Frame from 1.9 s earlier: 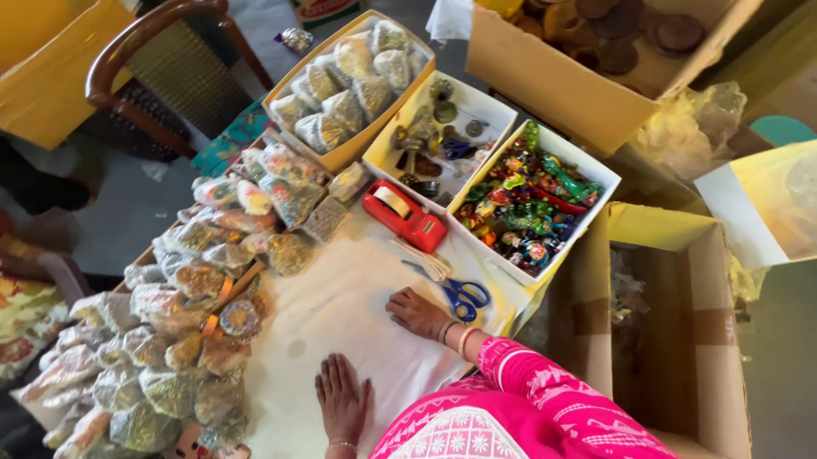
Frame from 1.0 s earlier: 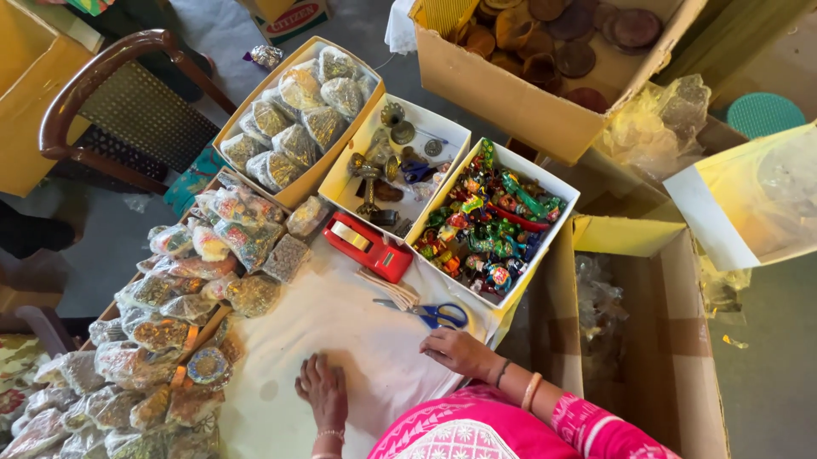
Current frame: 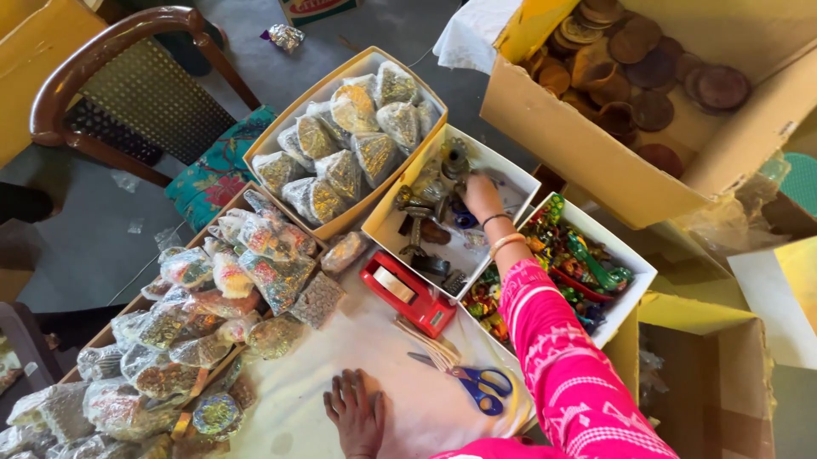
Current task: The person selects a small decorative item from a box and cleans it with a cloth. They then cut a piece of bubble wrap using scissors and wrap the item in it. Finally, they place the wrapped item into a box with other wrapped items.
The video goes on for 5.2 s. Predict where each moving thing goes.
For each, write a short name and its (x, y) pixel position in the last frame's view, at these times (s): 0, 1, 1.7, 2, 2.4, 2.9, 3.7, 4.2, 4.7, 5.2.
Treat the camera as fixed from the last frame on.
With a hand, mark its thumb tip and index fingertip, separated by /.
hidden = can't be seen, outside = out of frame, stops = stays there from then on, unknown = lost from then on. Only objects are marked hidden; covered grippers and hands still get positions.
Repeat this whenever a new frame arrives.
small blue-handled scissors: (467, 221) (467, 221) (467, 221) (467, 221) (466, 216) (470, 204) (391, 217) (368, 240) (378, 243) (368, 242)
copper figurine with oval base: hidden hidden (475, 187) (446, 174) (457, 193) stops
right hand: (458, 183)/(458, 178) (476, 191)/(476, 185) (485, 168)/(487, 162) (455, 176)/(453, 168) (486, 184)/(478, 178) (492, 206)/(488, 197) (400, 236)/(407, 224) (377, 252)/(387, 245) (388, 255)/(393, 245) (421, 214)/(428, 215)

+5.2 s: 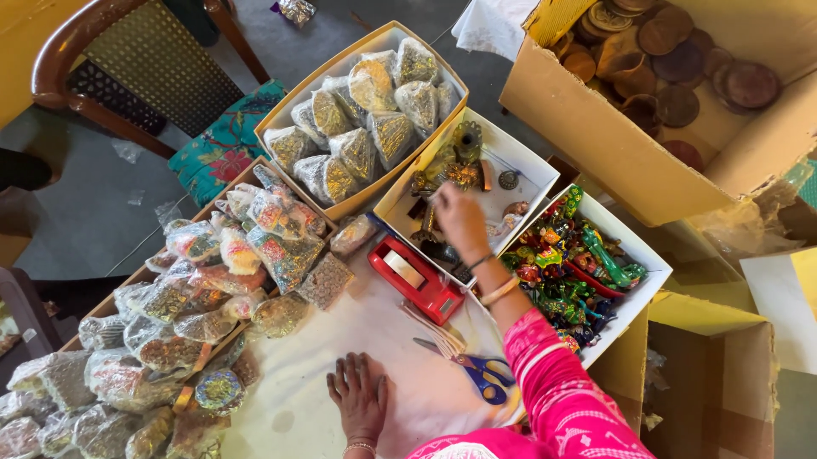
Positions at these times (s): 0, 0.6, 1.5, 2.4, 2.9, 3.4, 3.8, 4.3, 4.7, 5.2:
brass candle holder: (424, 186) (449, 185) (478, 184) (509, 170) (508, 171) (523, 166) (528, 174) stops
right hand: (431, 197)/(438, 197) (490, 193)/(484, 192) (466, 195)/(486, 202) (523, 177)/(525, 158) (501, 170)/(525, 157) (495, 173)/(518, 158) (458, 197)/(454, 161) (466, 192)/(459, 162) (455, 195)/(462, 164) (450, 180)/(463, 156)

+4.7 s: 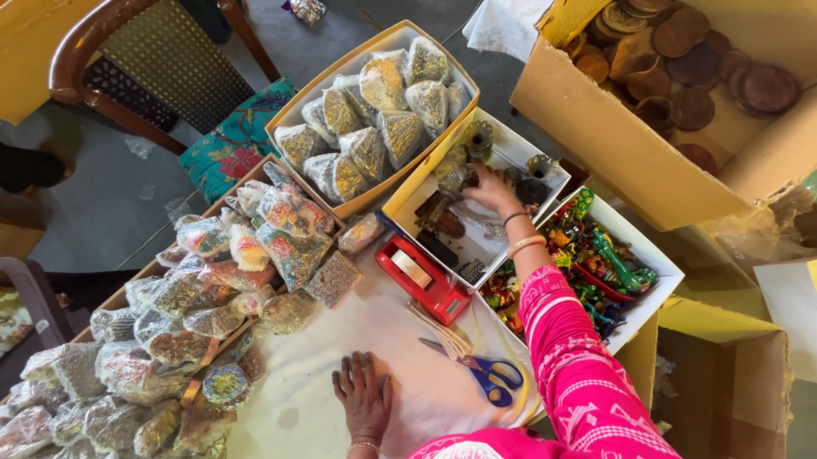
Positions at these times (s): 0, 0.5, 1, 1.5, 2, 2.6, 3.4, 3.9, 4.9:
brass candle holder: (434, 217) (434, 217) (434, 217) (442, 199) (481, 180) (499, 156) (500, 144) (496, 149) (496, 149)
right hand: (462, 195)/(469, 163) (457, 180)/(470, 155) (461, 161)/(453, 152) (447, 199)/(438, 183) (480, 173)/(472, 164) (501, 177)/(509, 164) (492, 160)/(496, 159) (485, 188)/(478, 177) (475, 227)/(469, 216)

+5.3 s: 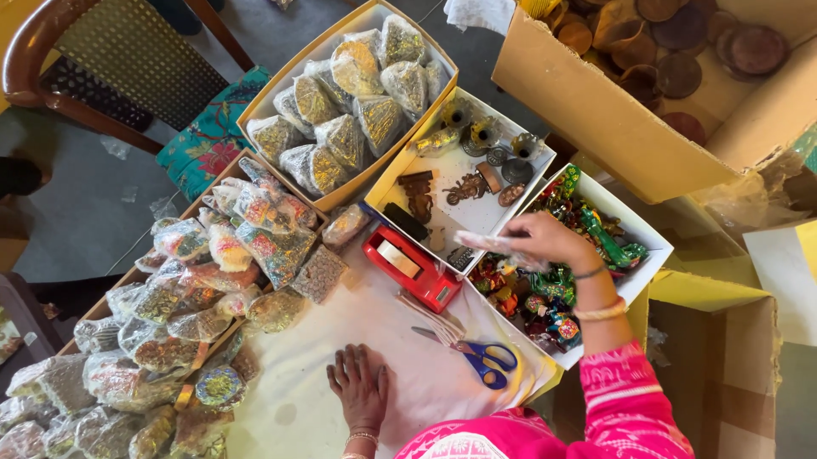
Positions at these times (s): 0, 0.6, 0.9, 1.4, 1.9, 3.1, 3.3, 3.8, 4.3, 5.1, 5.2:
long white painted figurine: (500, 246) (513, 307) stops
small cream carved figurine: (437, 240) (437, 240) (447, 235) (466, 226) (504, 234) hidden hidden hidden hidden hidden hidden
copper figurine with oval base: (474, 185) (474, 185) (474, 185) (474, 185) (474, 185) (474, 185) (474, 185) (474, 185) (474, 185) (454, 184) (452, 184)
small oval copper figurine: (511, 195) (511, 195) (511, 195) (511, 195) (511, 195) (501, 198) (501, 201) (497, 206) (451, 230) (437, 242) (437, 242)
right hand: (505, 245)/(502, 238) (472, 225)/(471, 222) (438, 236)/(422, 222) (470, 211)/(458, 210) (532, 207)/(481, 224) (504, 200)/(497, 202) (511, 195)/(494, 189) (491, 212)/(485, 196) (449, 233)/(446, 224) (466, 199)/(460, 187) (451, 190)/(449, 175)

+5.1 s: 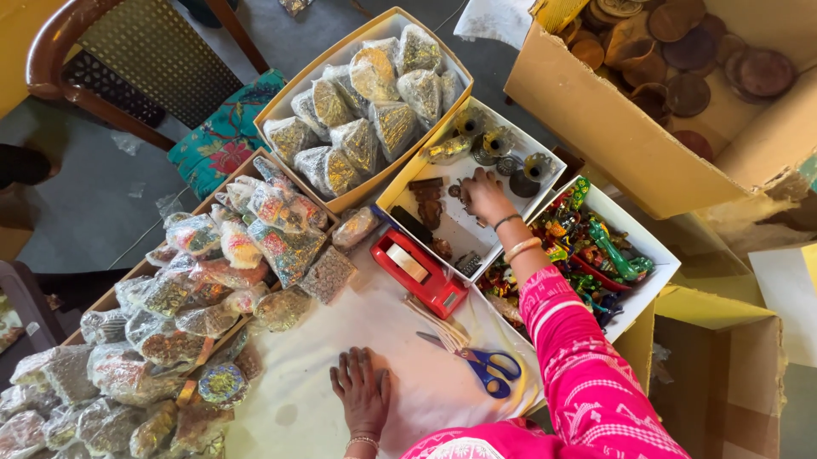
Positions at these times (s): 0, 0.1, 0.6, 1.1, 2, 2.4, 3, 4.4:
copper figurine with oval base: (462, 193) (460, 192) (494, 205) (494, 205) (468, 198) (469, 198) (462, 213) (430, 185)
small oval copper figurine: (440, 249) (440, 249) (440, 249) (440, 249) (440, 249) (440, 249) (440, 249) (456, 190)
right hand: (471, 208)/(466, 196) (457, 198)/(456, 183) (438, 215)/(422, 188) (434, 186)/(422, 179) (470, 215)/(470, 184) (484, 199)/(474, 178) (469, 212)/(458, 201) (459, 190)/(454, 192)

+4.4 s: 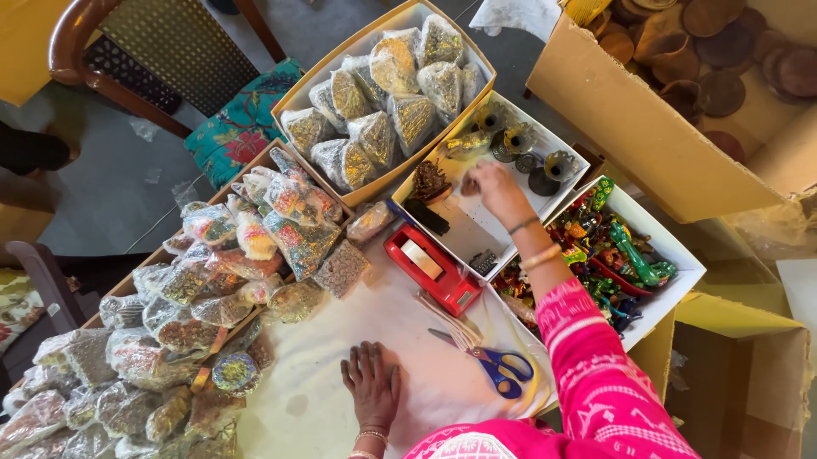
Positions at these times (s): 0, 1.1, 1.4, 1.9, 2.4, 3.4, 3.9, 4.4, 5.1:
small ornate metal box: (483, 261) (480, 252) (478, 240) (488, 264) (473, 390) outside outside outside (408, 443)
ornate metal lid with blue lining: hidden hidden hidden (487, 253) (470, 374) (433, 410) (438, 389) (446, 377) (448, 394)
left hand: (396, 368)/(375, 344) (395, 366)/(375, 342) (395, 365)/(374, 341) (398, 365)/(378, 342) (419, 389)/(416, 351) outside/(414, 442) outside/(394, 446) outside/(401, 433) (384, 417)/(414, 407)
right hand: (473, 185)/(468, 186) (477, 237)/(478, 233) (474, 240)/(477, 228) (501, 274)/(498, 255) (485, 387)/(488, 378) (449, 409)/(434, 410) (457, 386)/(438, 384) (445, 389)/(449, 376) (444, 387)/(443, 379)

